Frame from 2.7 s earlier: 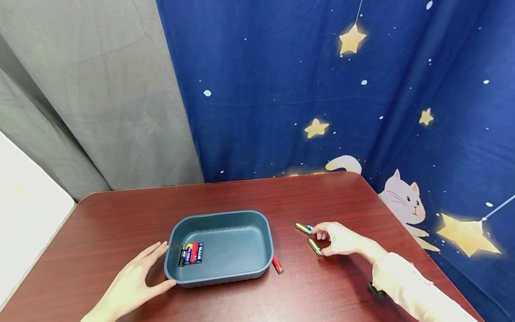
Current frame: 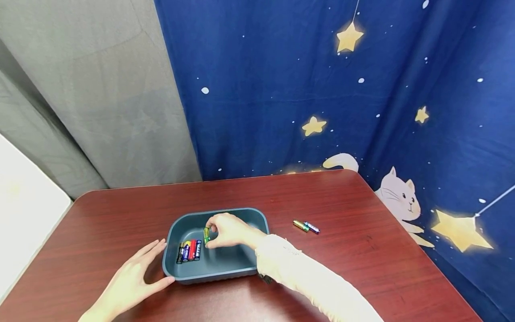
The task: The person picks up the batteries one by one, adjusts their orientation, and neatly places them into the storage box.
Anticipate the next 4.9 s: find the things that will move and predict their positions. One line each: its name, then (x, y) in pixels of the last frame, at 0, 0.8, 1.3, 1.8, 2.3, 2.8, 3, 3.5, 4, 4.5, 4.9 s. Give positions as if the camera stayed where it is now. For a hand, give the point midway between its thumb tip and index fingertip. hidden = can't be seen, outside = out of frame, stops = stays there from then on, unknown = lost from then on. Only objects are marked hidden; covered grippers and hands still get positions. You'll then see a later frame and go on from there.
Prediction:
green and gold battery: (207, 236) (205, 247) stops
red battery: (275, 261) (275, 261) (275, 261) (275, 261) (275, 261) (275, 261) (275, 261) (275, 261) (277, 259) (277, 226) (255, 219)
right hand: (202, 239) (200, 253) (199, 254) (201, 237) (234, 217) (276, 240) (276, 253) (272, 263) (274, 261) (272, 230) (250, 223)

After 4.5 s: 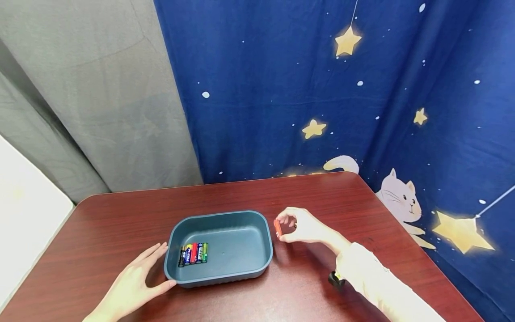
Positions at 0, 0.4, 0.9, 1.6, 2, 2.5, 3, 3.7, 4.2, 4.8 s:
red battery: (278, 228) (255, 221) (228, 228) (211, 244) (210, 250) stops
right hand: (273, 232) (250, 224) (223, 231) (205, 248) (205, 253) (205, 254) (203, 247) (233, 223) (296, 220) (312, 229)

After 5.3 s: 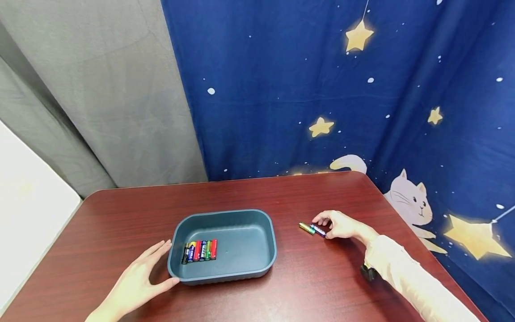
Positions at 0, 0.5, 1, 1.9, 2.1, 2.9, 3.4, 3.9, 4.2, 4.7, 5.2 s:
blue battery: (318, 230) (318, 230) (317, 231) (312, 214) (303, 209) (234, 219) (222, 232) (218, 240) (219, 245) stops
right hand: (317, 231) (316, 231) (314, 232) (308, 216) (297, 211) (229, 221) (216, 236) (213, 243) (214, 248) (214, 251) (222, 237)

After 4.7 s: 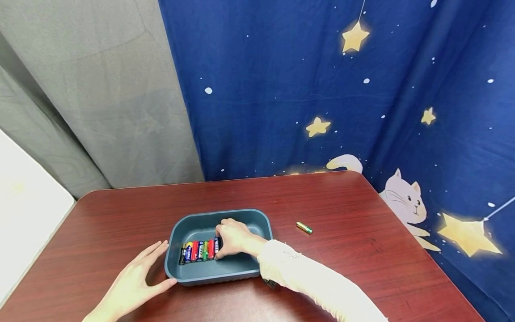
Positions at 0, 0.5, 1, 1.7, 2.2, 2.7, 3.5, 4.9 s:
green and gold battery: (304, 227) (304, 227) (304, 227) (304, 227) (305, 228) (305, 228) (300, 217) (226, 229)
right hand: (212, 250) (219, 237) (279, 212) (302, 227) (302, 228) (302, 229) (295, 219) (221, 232)

